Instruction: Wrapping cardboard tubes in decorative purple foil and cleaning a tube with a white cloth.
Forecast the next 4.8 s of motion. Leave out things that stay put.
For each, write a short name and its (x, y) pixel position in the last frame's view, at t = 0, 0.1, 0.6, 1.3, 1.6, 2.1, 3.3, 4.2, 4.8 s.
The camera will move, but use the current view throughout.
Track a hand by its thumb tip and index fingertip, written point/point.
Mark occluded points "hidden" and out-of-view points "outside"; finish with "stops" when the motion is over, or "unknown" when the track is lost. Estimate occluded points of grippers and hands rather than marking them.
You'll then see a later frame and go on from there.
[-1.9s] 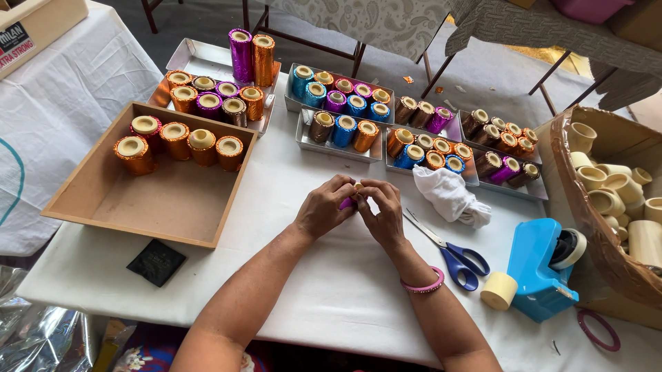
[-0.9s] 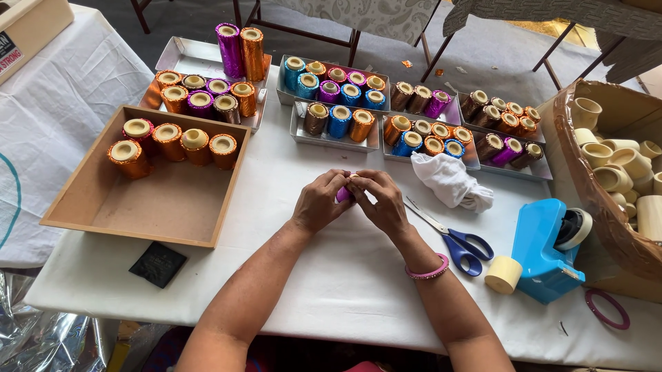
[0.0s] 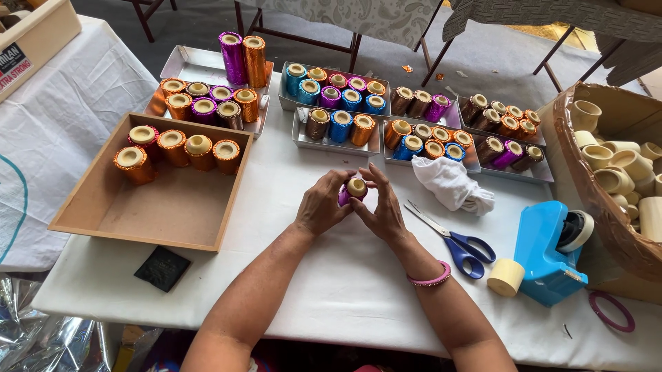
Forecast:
purple foil-wrapped tube: (352, 191) (352, 192) (346, 182) (135, 184) (137, 189) (139, 188) (139, 181) (142, 185) (143, 185)
left hand: (359, 203)/(351, 173) (360, 204)/(351, 168) (358, 195)/(341, 155) (156, 191)/(96, 147) (152, 200)/(109, 155) (139, 195)/(125, 168) (156, 195)/(126, 163) (143, 175)/(132, 167) (141, 179)/(130, 169)
right hand: (351, 201)/(371, 164) (351, 200)/(368, 167) (368, 186)/(381, 158) (368, 193)/(375, 164) (365, 197)/(373, 167) (362, 199)/(368, 168) stops

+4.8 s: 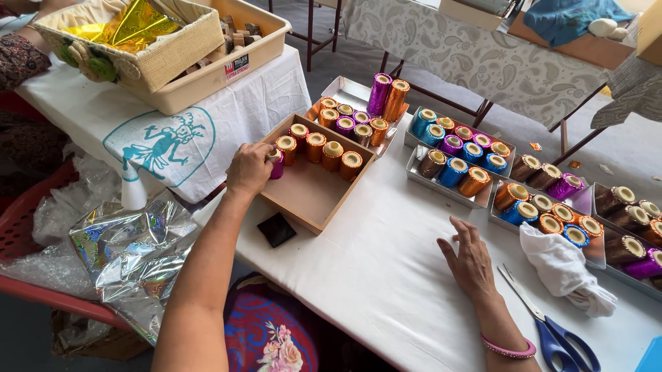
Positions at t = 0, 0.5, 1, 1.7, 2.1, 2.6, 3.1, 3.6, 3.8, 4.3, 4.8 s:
bare cream cardboard tube: hidden hidden hidden hidden hidden hidden hidden outside outside (444, 232) (434, 217)
white cloth: (565, 269) (565, 269) (565, 269) (565, 269) (565, 269) (565, 269) (565, 269) (565, 269) (565, 269) (575, 274) (460, 217)
left hand: (277, 158)/(273, 149) (271, 171)/(272, 138) (271, 169)/(270, 145) (280, 160)/(273, 146) (280, 163)/(271, 144) (400, 195)/(399, 173) (451, 238)/(451, 214) (451, 241)/(446, 222) (453, 243)/(454, 222) (457, 250)/(461, 209) (432, 200)/(431, 201)
right hand: (439, 242)/(452, 218) (439, 243)/(453, 218) (439, 242)/(454, 218) (438, 242)/(452, 218) (438, 242)/(452, 218) (450, 235)/(463, 216) outside outside outside (536, 219)/(571, 218) (459, 226)/(474, 216)

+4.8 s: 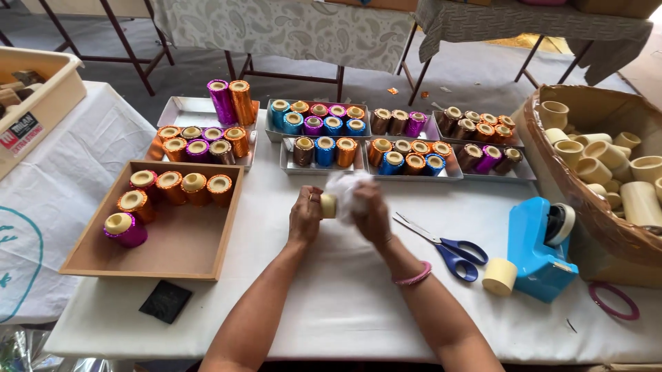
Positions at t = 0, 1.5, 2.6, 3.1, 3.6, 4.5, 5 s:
bare cream cardboard tube: (327, 206) (319, 188) (340, 197) (330, 200) (334, 204) (336, 208) (338, 207)
white cloth: (350, 194) (333, 202) (355, 210) (353, 185) (349, 195) (350, 199) (353, 195)
left hand: (318, 193)/(319, 192) (323, 189)/(320, 185) (342, 195)/(333, 182) (320, 182)/(331, 191) (334, 192)/(335, 190) stops
right hand: (348, 206)/(356, 193) (327, 230)/(324, 209) (357, 207)/(343, 184) (352, 205)/(345, 197) (355, 205)/(347, 191) (345, 214)/(344, 198) (354, 211)/(347, 195)

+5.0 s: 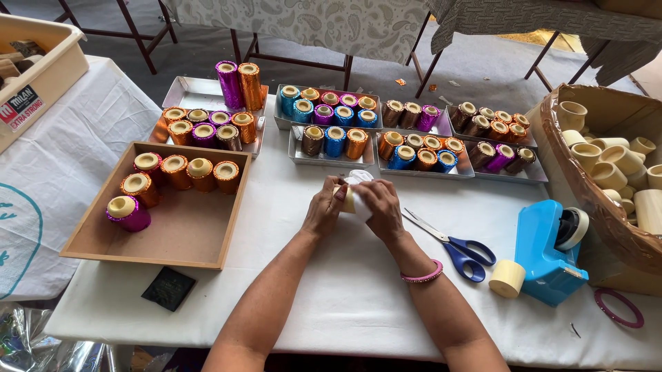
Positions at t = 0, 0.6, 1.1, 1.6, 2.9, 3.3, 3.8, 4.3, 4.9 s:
bare cream cardboard tube: (344, 198) (343, 197) (347, 195) (347, 194) (339, 193) (342, 196) (349, 193) (342, 191) (349, 185)
white cloth: (359, 186) (360, 189) (362, 188) (361, 193) (355, 199) (353, 192) (366, 192) (361, 190) (368, 190)
left hand: (345, 184)/(343, 183) (346, 184)/(342, 181) (347, 188)/(342, 180) (352, 192)/(344, 181) (335, 179)/(337, 181) (334, 177)/(338, 186) (348, 189)/(338, 178) (338, 178)/(333, 177) (356, 201)/(343, 177)
right hand: (360, 203)/(354, 186) (357, 202)/(355, 184) (364, 201)/(358, 182) (359, 202)/(359, 182) (350, 202)/(351, 190) (352, 203)/(349, 181) (361, 196)/(365, 178) (358, 200)/(353, 188) (364, 187)/(359, 178)

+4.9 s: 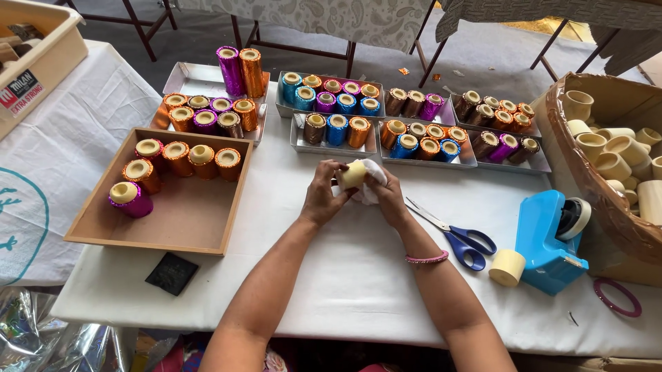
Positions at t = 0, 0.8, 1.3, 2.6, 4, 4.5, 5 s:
bare cream cardboard tube: (352, 175) (340, 176) (344, 172) (341, 191) (351, 186) (354, 185) (349, 192)
white cloth: (370, 181) (356, 185) (363, 173) (361, 182) (372, 178) (368, 185) (363, 188)
left hand: (358, 190)/(345, 166) (348, 183)/(337, 160) (348, 180)/(338, 163) (351, 201)/(344, 180) (348, 174)/(347, 169) (348, 175)/(349, 167) (348, 176)/(345, 174)
right hand: (366, 177)/(361, 168) (350, 193)/(355, 177) (362, 179)/(355, 174) (351, 200)/(351, 182) (371, 191)/(364, 181) (366, 189)/(364, 174) (357, 198)/(363, 181)

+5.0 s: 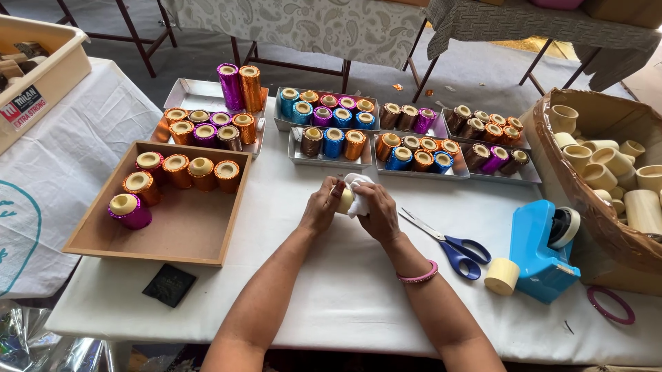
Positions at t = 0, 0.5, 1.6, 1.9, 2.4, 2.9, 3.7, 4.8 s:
bare cream cardboard tube: (344, 199) (347, 194) (340, 197) (334, 190) (331, 192) (336, 198) (331, 192) (348, 193)
white cloth: (358, 195) (363, 193) (356, 202) (354, 184) (343, 197) (350, 199) (338, 209) (362, 190)
left hand: (342, 184)/(340, 182) (346, 186)/(341, 179) (344, 183)/(335, 182) (334, 176)/(328, 181) (328, 176)/(329, 183) (330, 178)/(329, 187) (324, 176)/(326, 189) (355, 209)/(352, 180)
right hand: (352, 206)/(357, 188) (359, 196)/(364, 181) (353, 208)/(348, 202) (349, 203)/(347, 184) (339, 216)/(338, 194) (340, 205)/(345, 184) (339, 223)/(330, 198) (361, 198)/(357, 183)

